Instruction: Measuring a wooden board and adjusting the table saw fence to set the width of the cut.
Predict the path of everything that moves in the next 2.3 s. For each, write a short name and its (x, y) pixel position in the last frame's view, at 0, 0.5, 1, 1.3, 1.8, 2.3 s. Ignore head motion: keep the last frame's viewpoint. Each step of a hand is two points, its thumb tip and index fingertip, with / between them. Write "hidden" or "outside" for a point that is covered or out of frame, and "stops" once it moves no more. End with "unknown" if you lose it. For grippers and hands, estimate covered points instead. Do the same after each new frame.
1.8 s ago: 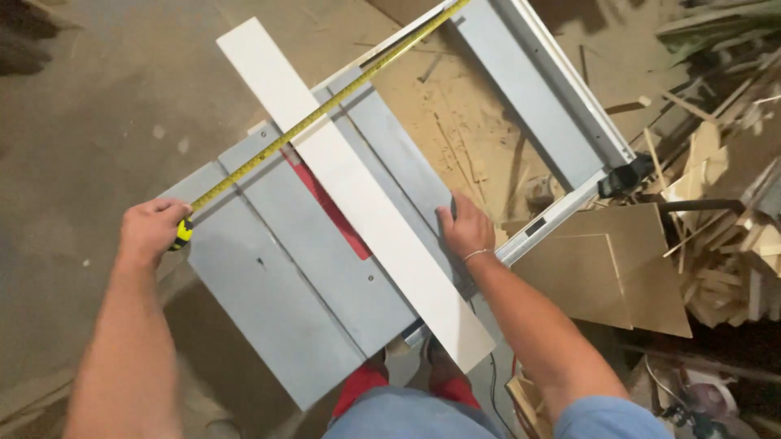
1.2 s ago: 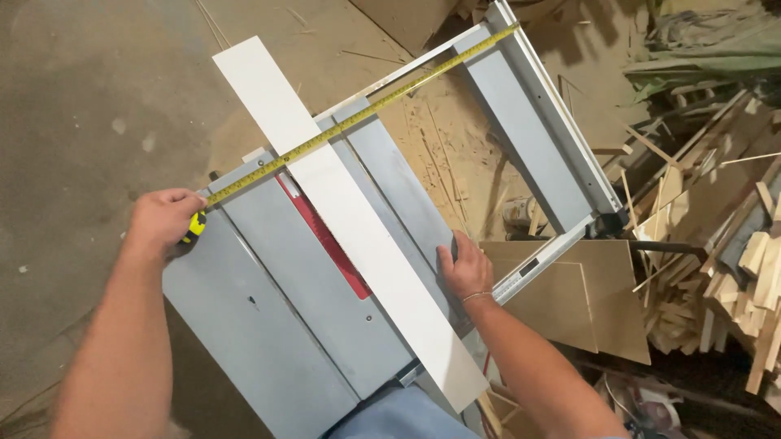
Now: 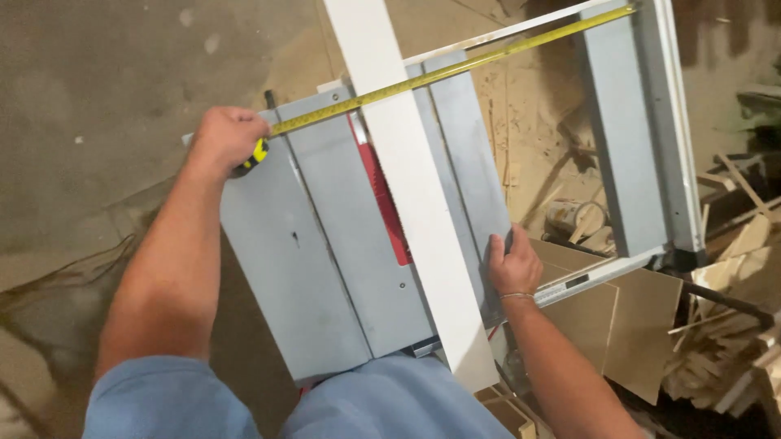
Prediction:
yellow and black tape measure: (254, 154) (252, 151) (250, 149) (249, 149) (245, 169) (329, 340)
left hand: (266, 130)/(263, 127) (265, 128)/(267, 132) (264, 125)/(266, 129) (266, 125)/(266, 126) (253, 145)/(263, 153) (337, 304)/(339, 315)

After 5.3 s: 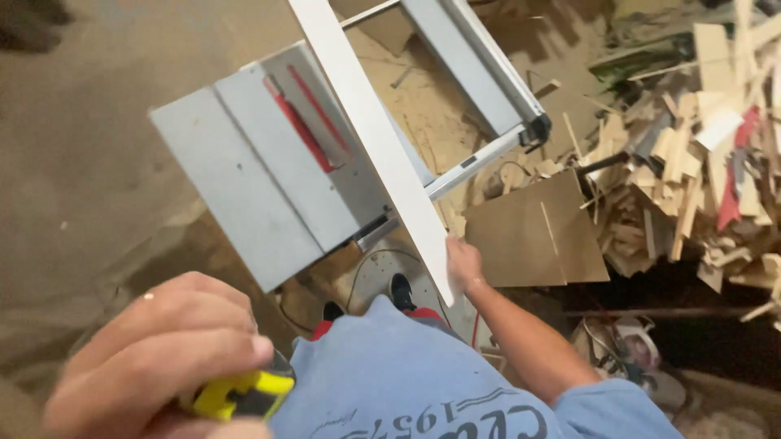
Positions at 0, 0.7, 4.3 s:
yellow and black tape measure: (244, 393) (388, 306) outside
long narrow white board: (372, 128) (641, 379) hidden
left hand: (275, 393)/(274, 317) (403, 275)/(397, 289) outside
right hand: (454, 240)/(452, 261) outside unknown

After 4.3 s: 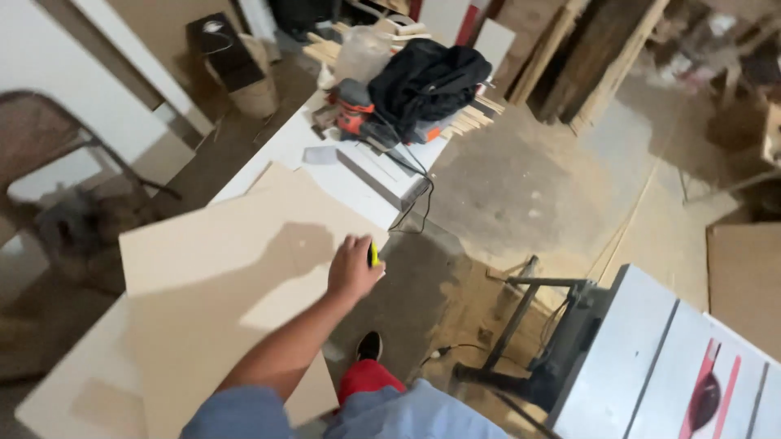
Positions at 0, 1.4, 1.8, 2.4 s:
yellow and black tape measure: (373, 254) (352, 185) stops
rectangular beige wooden panel: (226, 320) (226, 320) (226, 331) (237, 337)
left hand: (382, 268)/(369, 241) outside (267, 424)/(285, 409) outside/(261, 422)

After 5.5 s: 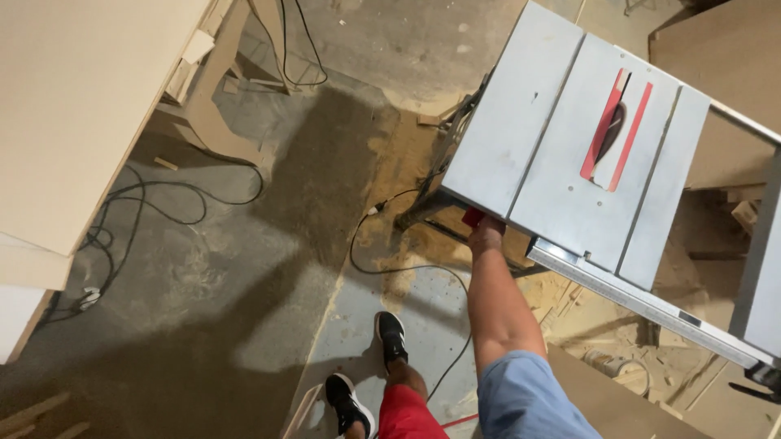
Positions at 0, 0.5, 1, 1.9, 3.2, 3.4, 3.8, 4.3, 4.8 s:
rectangular beige wooden panel: hidden hidden (358, 343) (719, 375) (664, 316) (672, 312) (684, 307) (682, 305) (699, 308)
right hand: (486, 207)/(483, 205) (445, 299)/(444, 297) (546, 389)/(539, 373) (730, 399)/(706, 385) (694, 396)/(675, 389) (669, 399)/(653, 411) (685, 419)/(699, 371) (698, 407)/(701, 356) (705, 410)/(698, 356)

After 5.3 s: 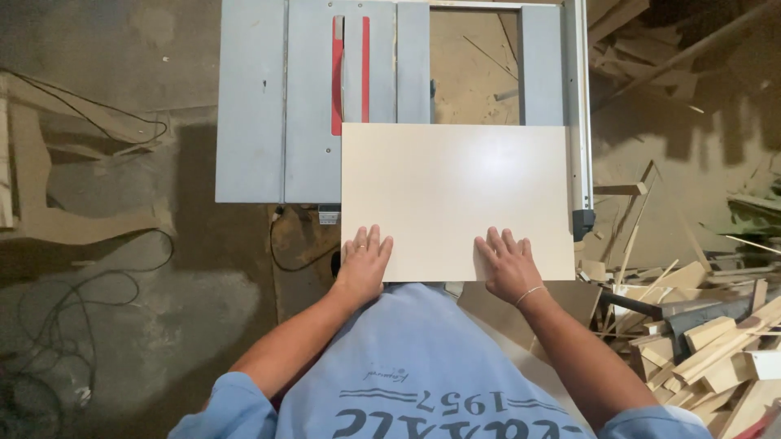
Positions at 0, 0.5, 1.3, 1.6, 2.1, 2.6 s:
rectangular beige wooden panel: (456, 201) (456, 197) (452, 178) (450, 168) (452, 150) (451, 139)
left hand: (376, 282)/(389, 239) (376, 276)/(389, 233) (379, 257)/(391, 214) (379, 247)/(390, 204) (379, 229)/(390, 186) (378, 220)/(388, 174)
right hand: (494, 279)/(477, 239) (493, 275)/(477, 234) (493, 256)/(477, 213) (493, 246)/(477, 204) (488, 232)/(476, 188) (460, 223)/(459, 183)

